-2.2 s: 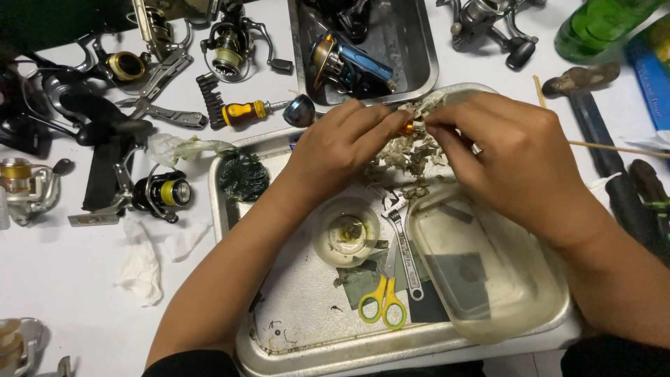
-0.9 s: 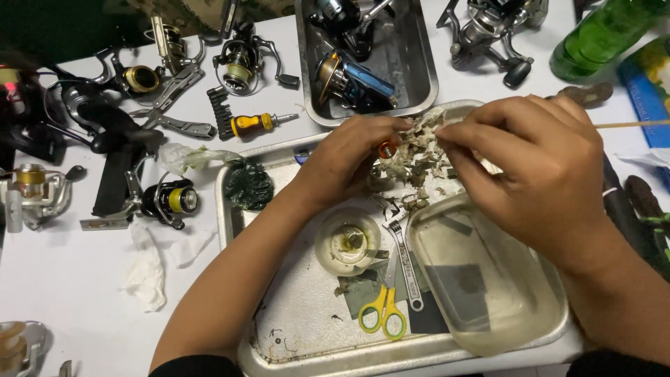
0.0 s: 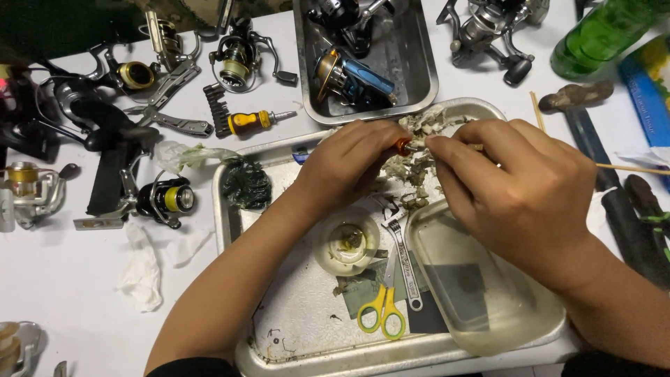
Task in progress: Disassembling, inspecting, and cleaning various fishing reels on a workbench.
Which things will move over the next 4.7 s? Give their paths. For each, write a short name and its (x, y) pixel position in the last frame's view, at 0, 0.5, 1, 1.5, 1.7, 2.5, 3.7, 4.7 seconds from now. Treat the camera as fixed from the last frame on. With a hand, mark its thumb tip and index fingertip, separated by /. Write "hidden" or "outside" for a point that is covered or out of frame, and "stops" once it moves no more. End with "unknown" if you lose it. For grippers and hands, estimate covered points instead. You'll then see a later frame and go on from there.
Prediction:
orange reel handle with dark ball knob: (401, 146) (406, 141) (401, 151) (401, 157) (402, 151) (391, 160) (397, 162) (392, 171)
thin wooden skewer: (626, 169) (613, 185) (606, 142) (605, 141) (613, 159) (611, 171) (612, 170) (597, 94)
left hand: (392, 150)/(404, 133) (395, 146)/(409, 126) (394, 154)/(410, 135) (398, 170)/(407, 151) (398, 168)/(401, 146) (400, 174)/(402, 145) (390, 165)/(407, 154) (383, 176)/(409, 156)
right hand: (438, 137)/(433, 143) (435, 139)/(431, 133) (438, 139)/(425, 140) (438, 140)/(422, 145) (457, 138)/(428, 144) (438, 143)/(425, 144) (426, 152)/(424, 153) (434, 157)/(423, 156)

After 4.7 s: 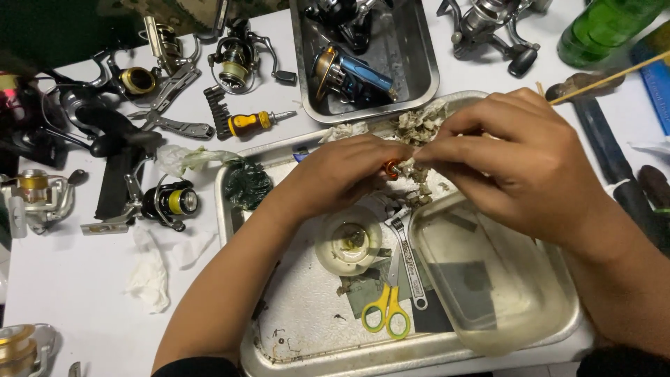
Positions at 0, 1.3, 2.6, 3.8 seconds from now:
orange reel handle with dark ball knob: (390, 169) (389, 156) (376, 145) (385, 135)
thin wooden skewer: (597, 84) (597, 101) (620, 136) (621, 106)
left hand: (382, 174)/(407, 153) (382, 157)/(400, 139) (383, 150)/(383, 129) (387, 148)/(395, 115)
right hand: (429, 155)/(418, 153) (415, 137)/(412, 153) (433, 146)/(430, 135) (439, 126)/(437, 122)

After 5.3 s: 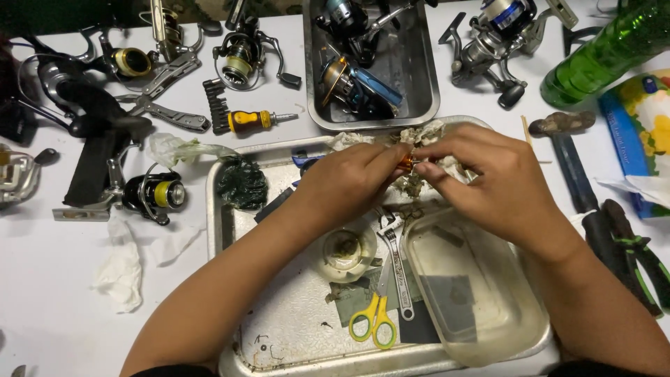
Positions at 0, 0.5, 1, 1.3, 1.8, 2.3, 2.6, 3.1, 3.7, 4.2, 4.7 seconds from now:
orange reel handle with dark ball knob: (404, 163) (408, 171) (394, 162) (389, 164) (405, 175) (402, 162) (402, 157) (410, 163) (284, 128) (277, 124) (310, 131)
thin wooden skewer: (543, 162) (549, 145) (549, 153) (550, 159) (550, 170) hidden hidden hidden (535, 140) (495, 118) hidden
left hand: (387, 170)/(404, 147) (381, 184)/(406, 158) (391, 166)/(408, 152) (386, 165)/(404, 157) (401, 174)/(411, 164) (394, 160)/(407, 141) (381, 153)/(406, 135) (385, 143)/(409, 135) (287, 95)/(322, 71) (261, 83)/(290, 78) (306, 110)/(327, 96)
right hand: (419, 170)/(417, 153) (433, 159)/(430, 159) (472, 140)/(471, 96) (443, 171)/(437, 148) (415, 187)/(419, 177) (441, 152)/(450, 168) (431, 167)/(428, 138) (422, 156)/(438, 185) (413, 173)/(389, 158) (367, 194)/(385, 181) (392, 159)/(384, 140)

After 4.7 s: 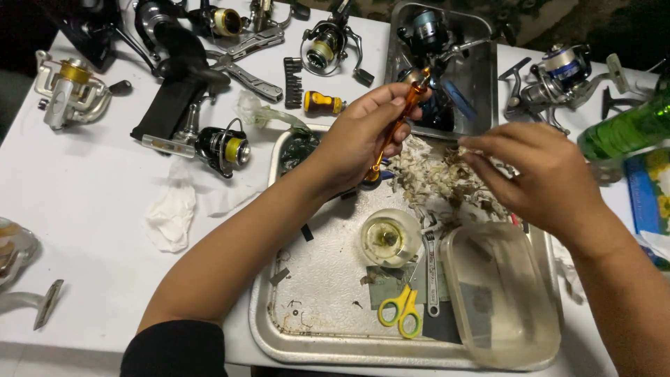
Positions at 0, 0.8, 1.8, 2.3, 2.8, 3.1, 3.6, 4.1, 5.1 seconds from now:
orange reel handle with dark ball knob: (398, 124) (458, 185) (426, 151) (401, 139) (413, 105) (476, 121) (472, 138) (450, 130) (422, 100)
thin wooden skewer: hidden hidden (562, 187) (586, 183) (506, 157) (528, 158) (523, 163) (547, 157) (538, 183)
left hand: (403, 104)/(421, 97) (441, 194)/(444, 188) (429, 164)/(428, 147) (410, 144)/(402, 130) (410, 141)/(438, 130) (487, 181)/(499, 133) (481, 178)/(478, 174) (459, 167)/(455, 169) (426, 133)/(444, 127)
right hand: (464, 165)/(461, 147) (485, 189)/(483, 173) (475, 214)/(473, 213) (449, 197)/(460, 187) (487, 168)/(482, 163) (494, 168)/(488, 173) (488, 168)/(484, 172) (501, 164)/(499, 168) (477, 185)/(457, 170)

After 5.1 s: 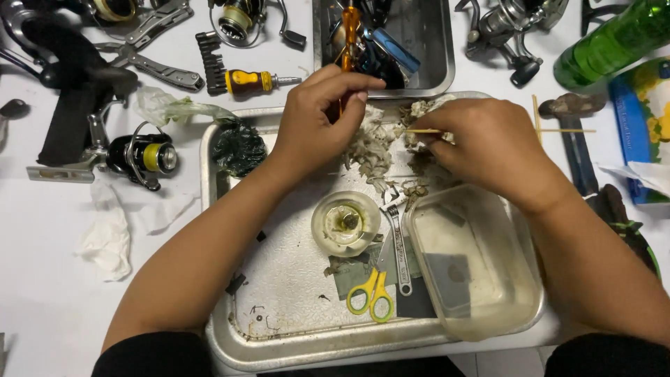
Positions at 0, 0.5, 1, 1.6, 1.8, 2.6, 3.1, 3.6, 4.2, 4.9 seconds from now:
orange reel handle with dark ball knob: (348, 58) (350, 64) (377, 94) (375, 90) (377, 93) (383, 90) (388, 94) (378, 91) (378, 89) (389, 100)
thin wooden skewer: (502, 131) (484, 127) (468, 116) (465, 116) (455, 122) (514, 150) (558, 171) (556, 174) (558, 174) (559, 182)
small scrap of soiled tissue: hidden hidden (411, 139) (412, 135) (413, 136) (412, 123) (409, 131) (405, 131) (409, 132) (408, 136)
left hand: (360, 97)/(380, 86) (377, 110)/(391, 90) (405, 145)/(403, 139) (406, 153)/(396, 140) (407, 151)/(412, 126) (406, 129)/(412, 122) (412, 139)/(415, 134) (408, 135)/(409, 130) (411, 136)/(409, 132) (416, 147)/(415, 141)
right hand: (436, 144)/(413, 131) (415, 139)/(411, 128) (417, 139)/(420, 136) (420, 136)/(428, 130) (417, 140)/(424, 132) (435, 144)/(418, 100) (435, 144)/(415, 118) (435, 145)/(417, 120) (437, 146)/(422, 126) (429, 146)/(416, 131)

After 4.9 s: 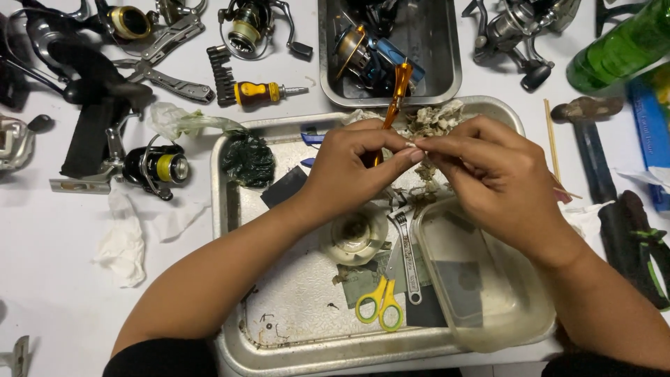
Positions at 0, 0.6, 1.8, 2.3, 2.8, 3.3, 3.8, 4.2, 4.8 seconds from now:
orange reel handle with dark ball knob: (393, 110) (375, 100) (391, 104) (403, 114) (421, 126) (424, 130) (420, 134) (427, 136) (441, 143)
thin wooden skewer: (567, 193) hidden (588, 176) (588, 173) (597, 184) (608, 183) (611, 196) (585, 210) hidden
small scrap of soiled tissue: (412, 146) (467, 104) (421, 150) (416, 151) (427, 130) (429, 132) (426, 142) hidden hidden
left hand: (420, 157)/(419, 150) (402, 154)/(409, 132) (417, 156)/(417, 146) (418, 163)/(407, 146) (409, 147)/(427, 119) (411, 152)/(427, 126) (414, 154)/(422, 130) (419, 159)/(423, 135) (423, 166)/(432, 144)
right hand: (434, 156)/(420, 141) (481, 115)/(479, 100) (441, 156)/(430, 141) (446, 158)/(426, 141) (447, 143)/(437, 127) (456, 141)/(438, 132) (454, 145)/(433, 143) (438, 152)/(432, 140) (443, 153)/(441, 145)

